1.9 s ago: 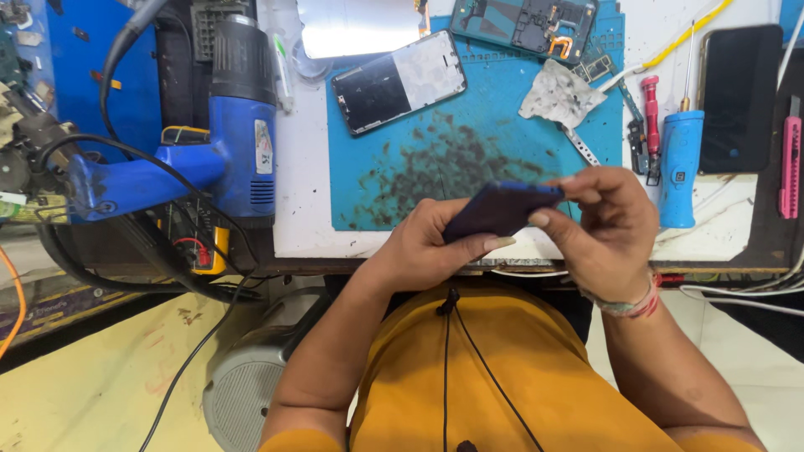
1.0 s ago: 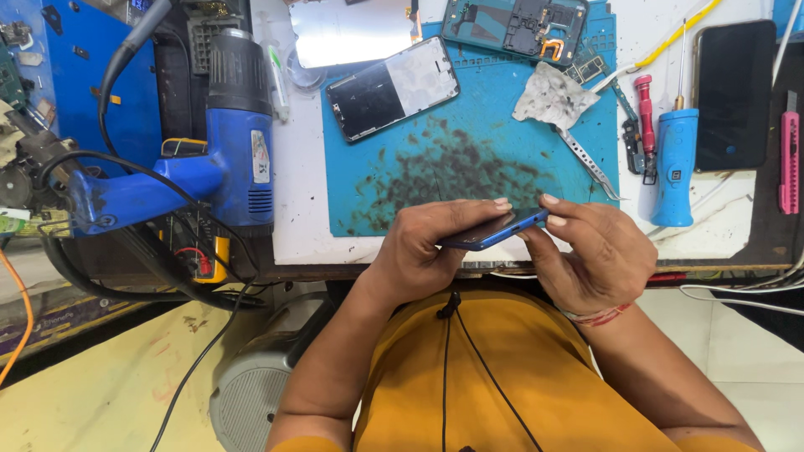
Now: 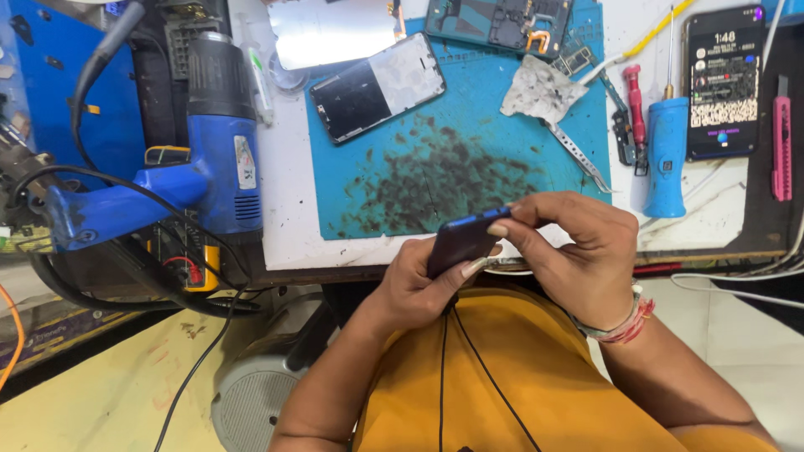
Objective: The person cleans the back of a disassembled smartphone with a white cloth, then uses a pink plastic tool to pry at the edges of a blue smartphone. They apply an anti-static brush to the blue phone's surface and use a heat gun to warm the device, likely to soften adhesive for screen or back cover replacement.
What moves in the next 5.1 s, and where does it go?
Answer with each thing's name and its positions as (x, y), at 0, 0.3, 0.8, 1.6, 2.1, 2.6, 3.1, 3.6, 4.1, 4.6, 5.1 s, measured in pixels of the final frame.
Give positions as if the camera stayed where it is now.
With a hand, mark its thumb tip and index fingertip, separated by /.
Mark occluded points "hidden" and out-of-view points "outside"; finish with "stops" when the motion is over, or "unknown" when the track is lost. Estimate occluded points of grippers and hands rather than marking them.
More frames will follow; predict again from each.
blue smartphone: (465, 242) (473, 245) (470, 251) (461, 231) (462, 240) (469, 244) (475, 246) (475, 247) (473, 251) (475, 254) (472, 264)
pink utility knife: (781, 143) (781, 143) (781, 143) (756, 154) (615, 236) (606, 236) (615, 231) (621, 232) (610, 219) (614, 241) (614, 213)
left hand: (471, 264)/(488, 245) (479, 266)/(494, 254) (483, 266)/(499, 240) (414, 204)/(480, 190) (402, 209)/(483, 193) (410, 211)/(490, 197) (419, 215)/(498, 203) (419, 215)/(498, 205) (419, 218)/(503, 210) (421, 232)/(501, 214) (423, 238)/(498, 225)
right hand: (501, 224)/(519, 212) (495, 229)/(518, 211) (525, 219)/(537, 201) (751, 121)/(770, 113) (559, 203)/(567, 191) (539, 210)/(538, 195) (547, 207)/(551, 189) (551, 209)/(558, 190) (557, 207)/(550, 195) (553, 216)/(554, 200) (543, 209)/(538, 199)

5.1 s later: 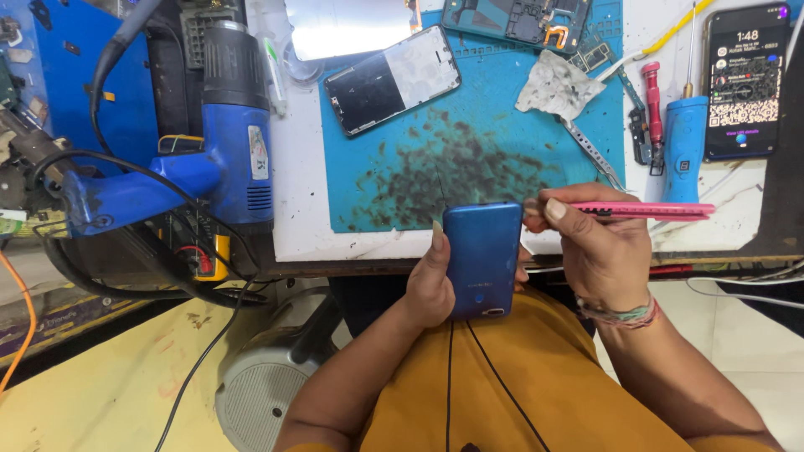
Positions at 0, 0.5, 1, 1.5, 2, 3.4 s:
blue smartphone: (482, 261) (493, 272) (491, 291) (494, 298) (494, 306) (505, 318)
pink utility knife: (631, 211) (629, 205) (608, 237) (616, 256) (616, 276) (608, 274)
left hand: (434, 233)/(509, 223) (471, 254)/(495, 224) (517, 283)/(485, 241) (520, 288)/(500, 255) (518, 290)/(492, 255) (535, 299)/(503, 271)
right hand: (556, 208)/(551, 197) (565, 217)/(557, 208) (531, 246)/(525, 237) (532, 263)/(528, 252) (528, 276)/(524, 265) (533, 281)/(529, 269)

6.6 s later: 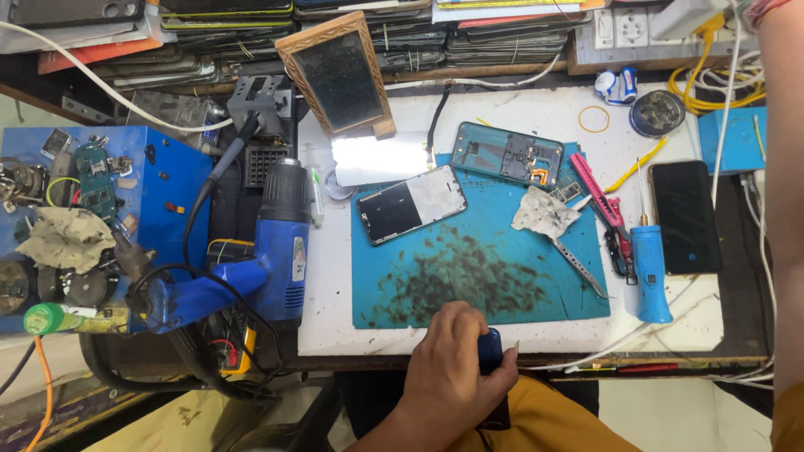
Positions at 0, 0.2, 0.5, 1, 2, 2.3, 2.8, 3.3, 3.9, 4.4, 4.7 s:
blue smartphone: (491, 370) (496, 377) (495, 384) (504, 383) (498, 389) (505, 394) (501, 391) (509, 388) (505, 389) (507, 392) (470, 362)
black and yellow MEIBO plastic sheet: hidden hidden hidden (562, 281) (562, 282) (560, 294) (519, 301) (556, 298) (555, 330) (539, 291) (593, 300)
left hand: (510, 355)/(480, 329) (515, 361)/(484, 334) (519, 373)/(485, 339) (530, 379)/(492, 344) (461, 330)/(532, 355) (474, 334)/(541, 369) (466, 329)/(536, 366) (492, 327)/(543, 376) (494, 328)/(539, 371) (494, 330)/(543, 365) (442, 308)/(506, 339)

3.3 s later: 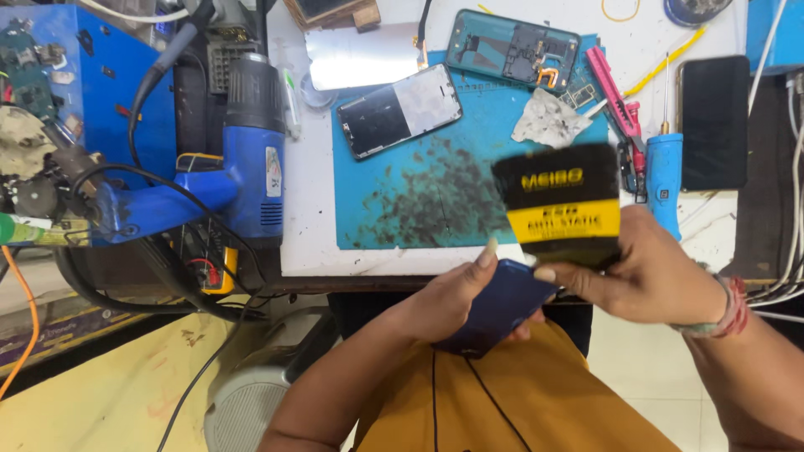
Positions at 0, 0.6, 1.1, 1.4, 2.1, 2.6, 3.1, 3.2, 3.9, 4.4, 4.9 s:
blue smartphone: (500, 308) (496, 309) (498, 312) (458, 282) (481, 305) (488, 312) (491, 314) (493, 316) (494, 319) (492, 321) (515, 310)
black and yellow MEIBO plastic sheet: (560, 211) (555, 248) (541, 204) (603, 215) (629, 235) (592, 243) (553, 239) (544, 216) (563, 286) (569, 270) (555, 218)
left hand: (484, 244)/(538, 296) (487, 246)/(534, 291) (487, 248)/(540, 285) (429, 224)/(500, 258) (459, 251)/(514, 290) (480, 254)/(521, 308) (487, 253)/(527, 302) (487, 256)/(527, 306) (488, 261)/(527, 319) (487, 262)/(527, 312) (535, 331)/(537, 329)
right hand: (550, 278)/(541, 254) (531, 264)/(529, 260) (538, 274)/(527, 253) (572, 272)/(563, 246) (545, 272)/(545, 255) (534, 285)/(533, 257) (524, 284)/(522, 260) (531, 280)/(523, 260) (521, 272)/(533, 274) (526, 288)/(529, 270) (535, 284)/(525, 258)

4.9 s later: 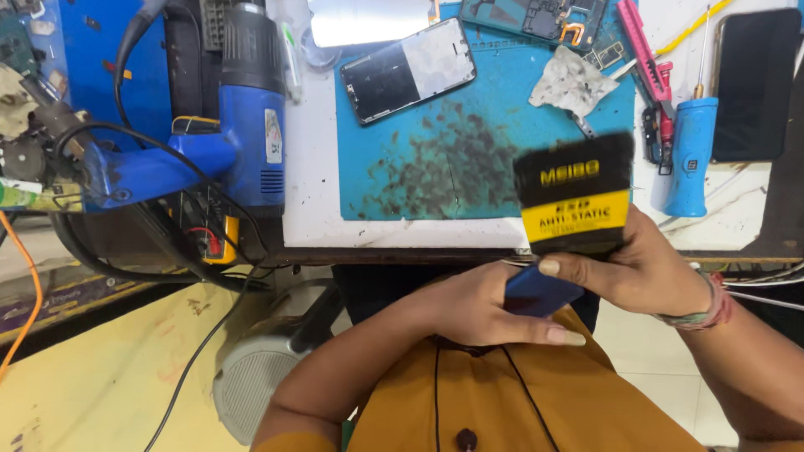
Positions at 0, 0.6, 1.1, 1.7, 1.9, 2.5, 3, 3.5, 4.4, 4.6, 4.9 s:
blue smartphone: (528, 298) (534, 320) (509, 191) (475, 201) (462, 199) (467, 205) (475, 233) (483, 240) (485, 254) (484, 254) (489, 267)
black and yellow MEIBO plastic sheet: (575, 201) (508, 292) (668, 140) (602, 204) (596, 204) (561, 237) (565, 233) (566, 243) (562, 244) (571, 242) (585, 230)
left hand: (548, 321)/(550, 318) (562, 340)/(563, 331) (458, 195)/(482, 184) (476, 189)/(474, 109) (461, 176)/(448, 116) (462, 172)/(453, 127) (471, 199)/(468, 156) (485, 208)/(483, 171) (486, 222)/(490, 186) (481, 223)/(484, 188) (489, 234)/(495, 200)
right hand: (550, 271)/(541, 244) (538, 306)/(558, 291) (588, 211)/(587, 204) (525, 249)/(529, 248) (519, 256)/(525, 246) (529, 253)/(525, 236) (530, 251)/(527, 239) (535, 250)/(534, 233) (528, 251)/(528, 231) (536, 248)/(534, 233) (545, 234)/(542, 222)

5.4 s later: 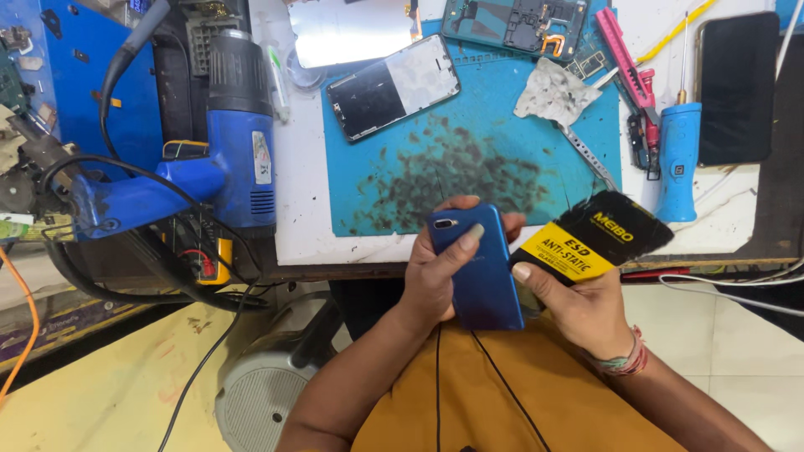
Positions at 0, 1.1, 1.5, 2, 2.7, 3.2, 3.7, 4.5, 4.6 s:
blue smartphone: (480, 269) (496, 286) (497, 287) (504, 296) (510, 307) (527, 314) (507, 298) stops
black and yellow MEIBO plastic sheet: (583, 249) (608, 213) (600, 218) (614, 226) (620, 228) (613, 231) (679, 191) (677, 191) (665, 196)
left hand: (476, 237)/(479, 204) (501, 257)/(506, 228) (503, 258)/(509, 227) (515, 268)/(521, 239) (514, 260)/(531, 252) (536, 279)/(549, 269) (460, 242)/(525, 240) stops
right hand: (522, 266)/(525, 242) (542, 241)/(544, 229) (538, 247)/(540, 237) (554, 242)/(560, 236) (560, 249)/(567, 235) (570, 242)/(581, 219) (592, 227)/(598, 215) (589, 227)/(593, 218) (585, 232)/(591, 219)

